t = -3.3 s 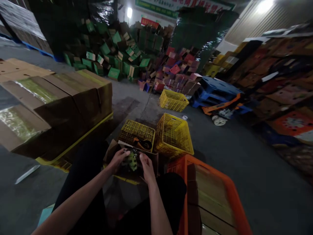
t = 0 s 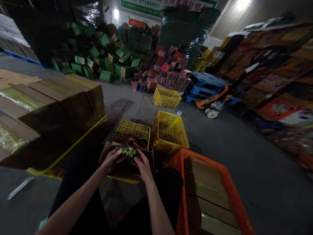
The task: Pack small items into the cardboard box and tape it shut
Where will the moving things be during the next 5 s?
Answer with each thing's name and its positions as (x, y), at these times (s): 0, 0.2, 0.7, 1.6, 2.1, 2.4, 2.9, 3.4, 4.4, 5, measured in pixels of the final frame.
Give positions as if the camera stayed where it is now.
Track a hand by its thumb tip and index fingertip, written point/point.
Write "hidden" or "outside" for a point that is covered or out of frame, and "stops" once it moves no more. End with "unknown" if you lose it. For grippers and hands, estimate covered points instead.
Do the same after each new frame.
left hand: (122, 150)/(123, 147) (122, 150)/(123, 148) (123, 152)/(125, 148) (124, 155)/(126, 149) (125, 154)/(125, 148) (126, 158)/(127, 153) (123, 164)/(129, 158) (127, 161)/(129, 159) (128, 160)/(132, 155) (128, 161)/(131, 156)
right hand: (135, 157)/(136, 149) (138, 155)/(136, 152) (135, 156)/(135, 152) (130, 161)/(132, 152) (130, 163)/(131, 152) (137, 154)/(135, 152) (134, 165)/(132, 165) (136, 161)/(133, 160) (140, 154)/(138, 152) (139, 154)/(139, 154)

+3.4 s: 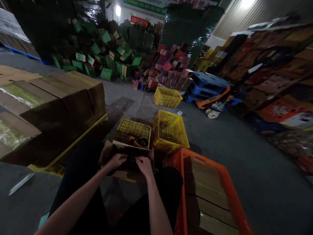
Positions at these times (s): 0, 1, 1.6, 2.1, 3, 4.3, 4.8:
clear plastic packet of green items: hidden (133, 159) (133, 160) (132, 158) (132, 156) (129, 156) (131, 153)
left hand: (128, 160)/(129, 158) (129, 159)/(132, 154) (129, 160)/(132, 155) (128, 161)/(131, 150) (126, 156)/(127, 152) (125, 154)/(126, 152) (127, 156)/(130, 150)
right hand: (137, 160)/(133, 159) (141, 153)/(139, 151) (140, 154)/(139, 153) (139, 152)/(134, 153) (138, 153)/(137, 150) (136, 159)/(134, 151) (135, 158)/(136, 152)

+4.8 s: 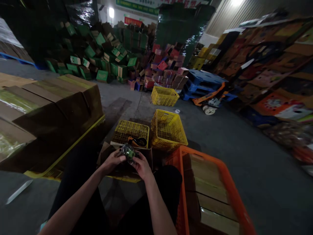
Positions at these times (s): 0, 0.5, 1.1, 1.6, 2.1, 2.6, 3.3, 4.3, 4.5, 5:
left hand: (124, 156)/(128, 150) (126, 158)/(129, 151) (125, 154)/(128, 153) (127, 156)/(128, 157) (127, 157)/(128, 155) (126, 158)/(126, 153) (122, 153)/(122, 150) (128, 158)/(130, 154) (128, 160)/(130, 156) (125, 157)/(127, 153)
right hand: (132, 158)/(134, 151) (131, 156)/(131, 151) (134, 154)/(134, 149) (131, 155)/(130, 151) (136, 152)/(134, 153) (132, 157)/(132, 154) (138, 165)/(135, 160) (138, 153)/(138, 148) (135, 155)/(135, 150) (137, 153)/(136, 151)

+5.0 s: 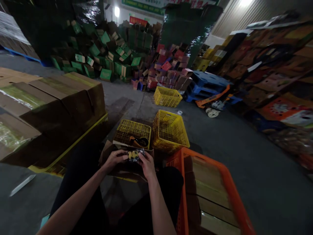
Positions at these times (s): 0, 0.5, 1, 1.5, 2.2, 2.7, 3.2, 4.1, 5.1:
left hand: (128, 156)/(129, 153) (126, 153)/(127, 154) (129, 155)/(131, 154) (124, 149)/(128, 149) (126, 151)/(128, 155) (127, 153)/(130, 153) (127, 153)/(127, 154) (128, 154)/(130, 153) (127, 153)/(126, 159)
right hand: (139, 154)/(138, 151) (138, 154)/(137, 153) (138, 153)/(136, 150) (134, 155)/(134, 152) (137, 154)/(137, 161) (138, 154)/(137, 155) (136, 155)/(136, 153) (140, 152)/(136, 150) (137, 154)/(135, 155)

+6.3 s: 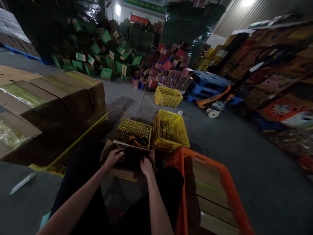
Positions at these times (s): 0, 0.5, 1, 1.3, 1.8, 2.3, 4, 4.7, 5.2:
left hand: (125, 152)/(124, 149) (125, 152)/(125, 150) (125, 154)/(125, 151) (125, 153)/(125, 150) (130, 158)/(132, 153) (131, 161)/(132, 153) (131, 157)/(132, 155) (128, 161)/(130, 157) (130, 161)/(132, 155)
right hand: (140, 159)/(139, 156) (143, 163)/(140, 162) unknown

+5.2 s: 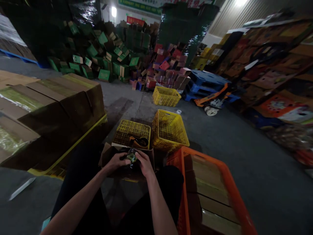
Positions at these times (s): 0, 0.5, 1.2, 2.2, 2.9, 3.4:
left hand: (130, 161)/(132, 156) (129, 156)/(130, 153) (127, 155)/(129, 150) (121, 147)/(125, 149) (125, 152)/(126, 155) (126, 154)/(126, 155)

